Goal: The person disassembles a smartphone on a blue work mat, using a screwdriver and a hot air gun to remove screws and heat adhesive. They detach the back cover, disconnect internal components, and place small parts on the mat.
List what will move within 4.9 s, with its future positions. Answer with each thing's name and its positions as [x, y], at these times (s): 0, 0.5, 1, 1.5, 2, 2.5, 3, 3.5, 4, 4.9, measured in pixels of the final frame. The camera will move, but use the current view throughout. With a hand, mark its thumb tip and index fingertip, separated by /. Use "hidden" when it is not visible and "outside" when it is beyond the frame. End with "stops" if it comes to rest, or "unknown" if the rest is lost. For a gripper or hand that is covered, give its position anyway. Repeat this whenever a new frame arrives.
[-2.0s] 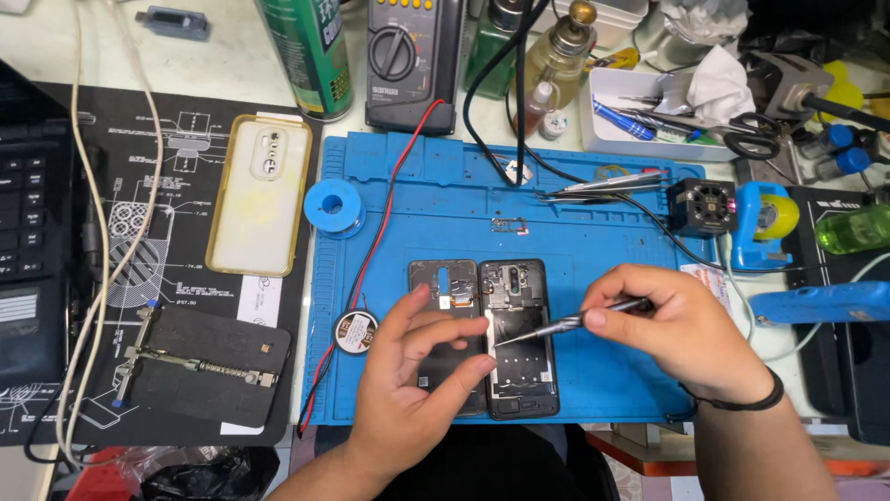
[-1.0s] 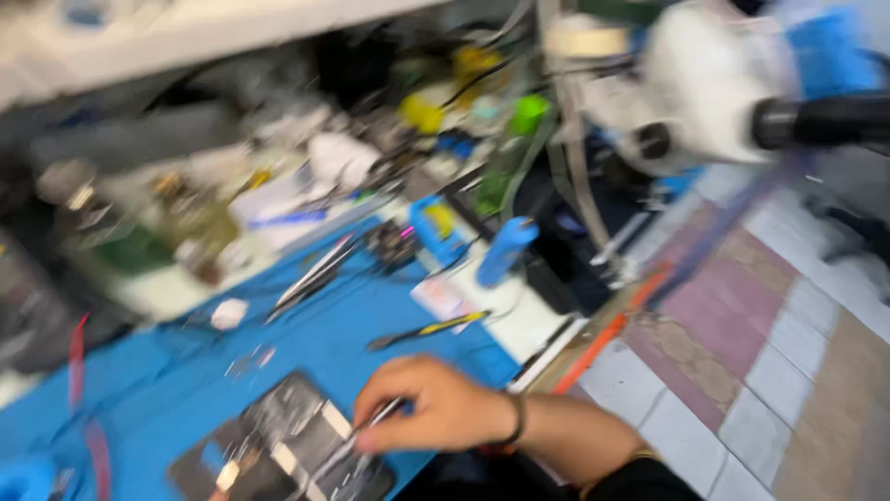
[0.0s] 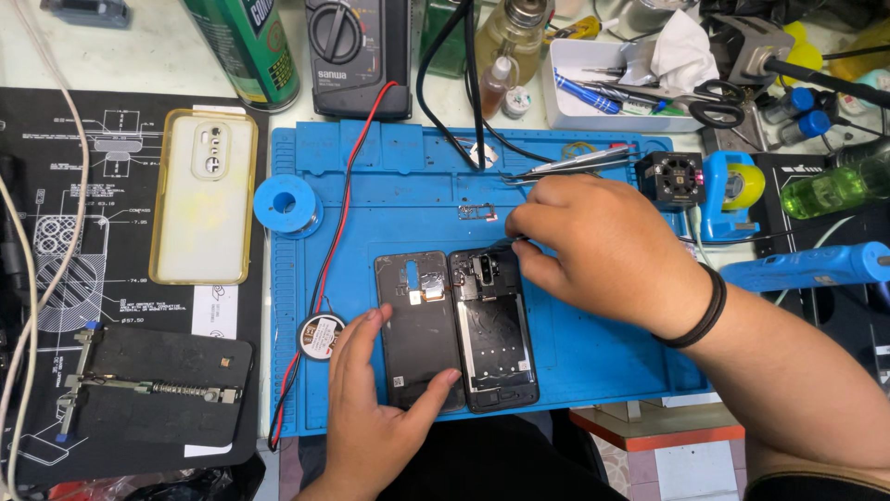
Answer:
silver precision screwdriver: [515, 241] [496, 232] [495, 234] [495, 236] [495, 238] [514, 198] [538, 242] [529, 310] [536, 329] [576, 246]
left hand: [447, 377]/[377, 311] [444, 374]/[377, 312] [446, 373]/[379, 309] [446, 373]/[380, 309] [445, 372]/[384, 310] [447, 369]/[387, 312] [428, 351]/[382, 311] [438, 350]/[369, 299] [447, 371]/[387, 316] [458, 382]/[384, 308]
right hand: [520, 254]/[519, 236] [483, 247]/[494, 217] [496, 253]/[519, 223] [490, 252]/[512, 223] [491, 256]/[514, 227] [509, 208]/[524, 188] [539, 256]/[546, 237] [542, 324]/[542, 303] [550, 340]/[553, 320] [582, 260]/[593, 241]

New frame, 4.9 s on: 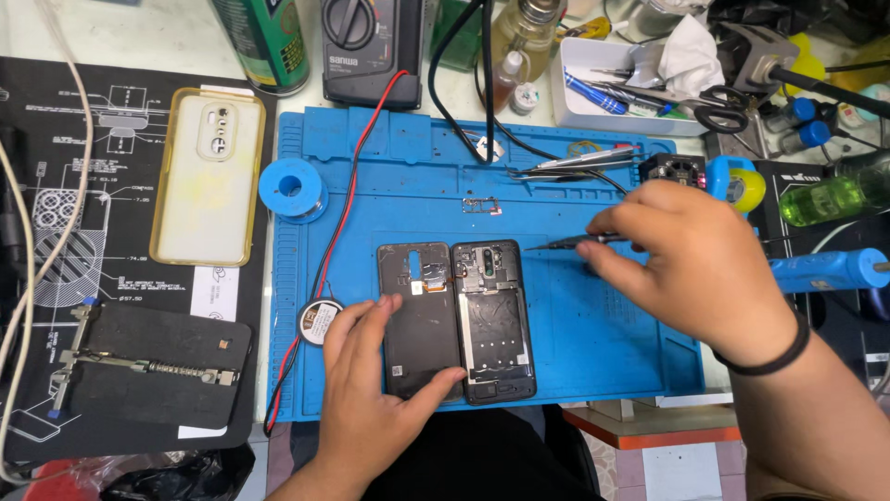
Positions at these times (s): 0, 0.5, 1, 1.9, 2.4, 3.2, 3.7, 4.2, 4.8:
silver precision screwdriver: [580, 242] [542, 227] [536, 231] [526, 236] [522, 249] [513, 277] [441, 354] [444, 352] [457, 352]
small black SIM tray: [480, 206] [480, 206] [480, 206] [480, 206] [480, 206] [480, 206] [480, 206] [483, 213] [553, 203]
left hand: [457, 374]/[386, 297] [458, 375]/[398, 300] [461, 376]/[405, 302] [456, 378]/[403, 310] [455, 375]/[400, 308] [440, 371]/[403, 320] [431, 375]/[426, 350] [433, 372]/[428, 345] [442, 376]/[435, 347]
right hand: [585, 257]/[597, 238] [544, 241]/[553, 222] [523, 229]/[526, 203] [533, 242]/[561, 217] [528, 237]/[555, 219] [528, 299]/[528, 277] [512, 212]/[513, 195] [502, 210]/[506, 203] [558, 236]/[559, 223]

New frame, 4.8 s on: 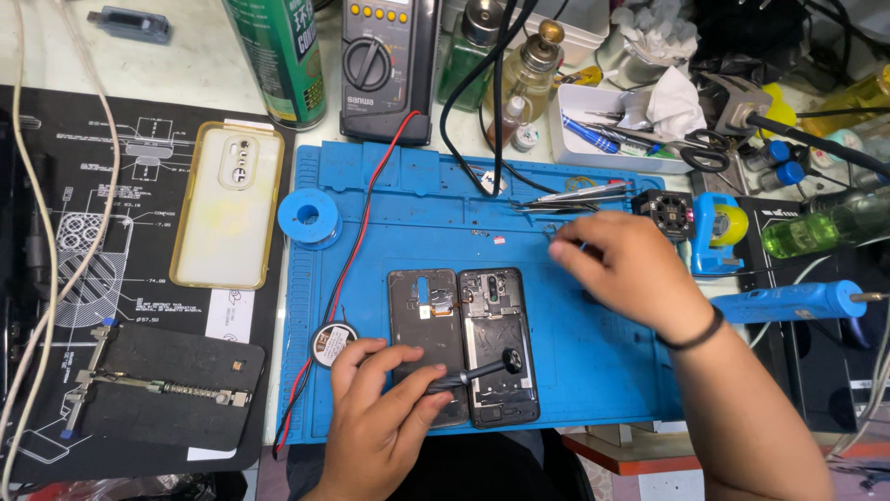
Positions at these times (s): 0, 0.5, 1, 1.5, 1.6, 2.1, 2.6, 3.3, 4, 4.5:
silver precision screwdriver: [459, 377] [534, 260] [524, 236] [507, 310] [506, 319] [514, 337] [512, 344] [523, 355] [529, 378] [531, 387]
left hand: [444, 400]/[438, 371] [458, 400]/[421, 348] [441, 384]/[419, 356] [433, 351]/[422, 326] [432, 356]/[425, 341] [434, 375]/[422, 366] [440, 378]/[431, 366] [446, 393]/[443, 367] [449, 404]/[446, 384] [456, 417]/[448, 398]
right hand: [555, 265]/[556, 253] [538, 277]/[539, 261] [539, 240]/[539, 228] [535, 302]/[526, 297] [530, 312]/[523, 306] [538, 330]/[535, 324] [535, 337]/[531, 331] [552, 349]/[547, 340] [561, 376]/[554, 362] [567, 383]/[558, 371]

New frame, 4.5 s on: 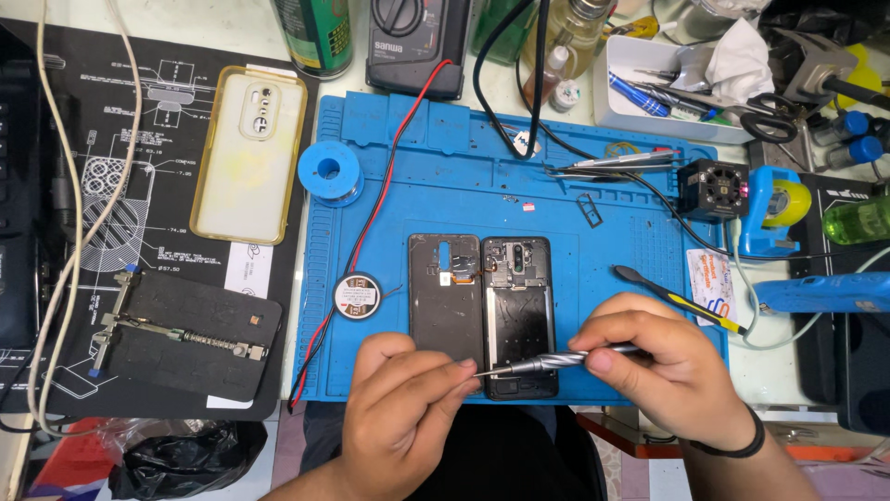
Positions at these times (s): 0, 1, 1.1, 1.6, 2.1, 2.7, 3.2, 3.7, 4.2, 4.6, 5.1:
silver precision screwdriver: [553, 362] [576, 392] [572, 392] [551, 388] [533, 384] [528, 384] [525, 382] hidden hidden hidden hidden
left hand: [475, 386]/[468, 366] [504, 419]/[474, 326] [505, 417]/[481, 326] [502, 413]/[493, 329] [508, 413]/[507, 385] [504, 410]/[501, 377] [504, 409]/[496, 375] [500, 406]/[493, 344] [498, 404]/[486, 345] stops
right hand: [593, 360]/[583, 348] [596, 428]/[606, 401] [592, 425]/[601, 400] [574, 426]/[551, 380] [598, 434]/[565, 398] [571, 422]/[581, 411] [585, 421]/[569, 402] [564, 406]/[575, 400] [557, 412]/[566, 405] [551, 423]/[553, 414] [565, 419]/[558, 403]

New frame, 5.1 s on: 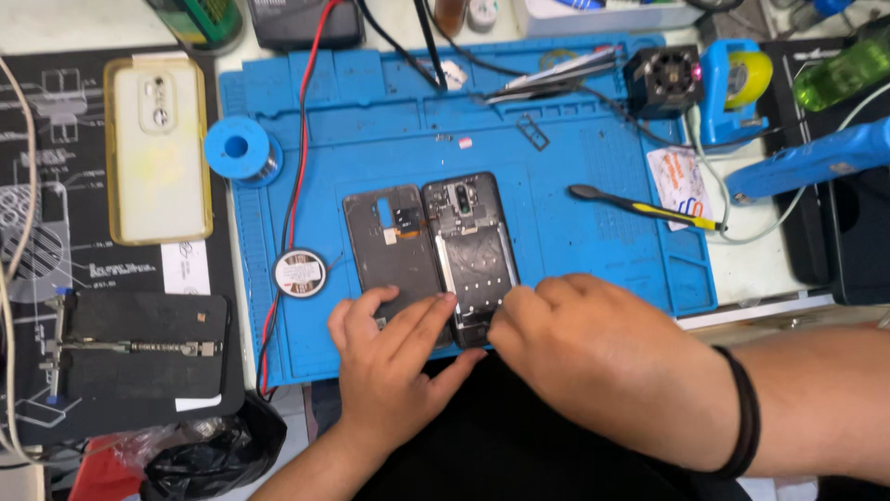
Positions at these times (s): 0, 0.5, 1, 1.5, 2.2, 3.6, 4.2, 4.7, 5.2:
blue rotary tool with thin metal rod: [811, 161] [811, 161] [818, 166] [665, 367] [585, 447] [576, 449] stops
right hand: [536, 355]/[526, 340] [581, 257]/[581, 238] [810, 162]/outside [651, 390]/[650, 332] [566, 457]/[576, 440] [559, 459]/[562, 436] [548, 461]/[555, 440] stops

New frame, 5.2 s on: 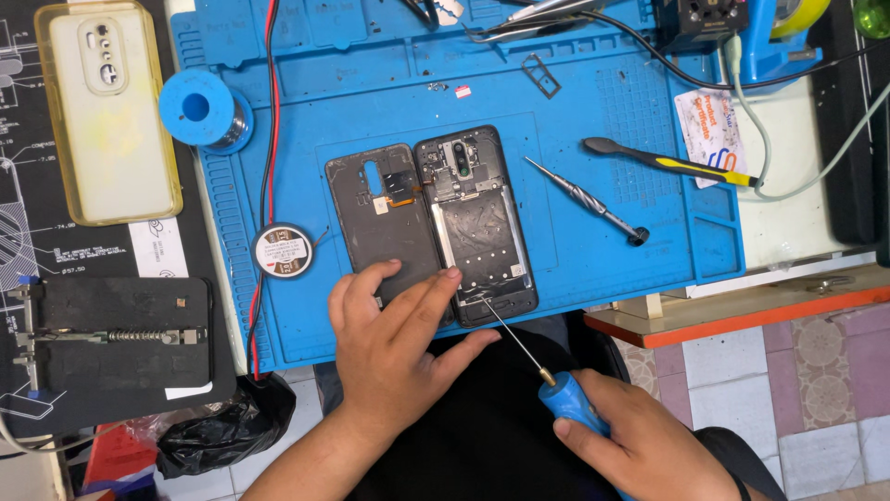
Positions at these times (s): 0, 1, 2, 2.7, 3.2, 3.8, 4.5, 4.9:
blue rotary tool with thin metal rod: [577, 413] [628, 410] [616, 401] [592, 399] [589, 392] [590, 386] [595, 388] [604, 381]
left hand: [491, 337]/[454, 269] [494, 347]/[481, 299] [492, 341]/[462, 289] [490, 340]/[464, 291] [490, 338]/[462, 290] [488, 333]/[460, 289] [488, 338]/[459, 284] [488, 337]/[474, 293]
right hand: [559, 426]/[567, 407] [602, 419]/[601, 389] [594, 415]/[596, 392] [569, 414]/[576, 387] [566, 412]/[575, 383] [569, 406]/[566, 366] [573, 411]/[564, 364] [584, 406]/[581, 368]

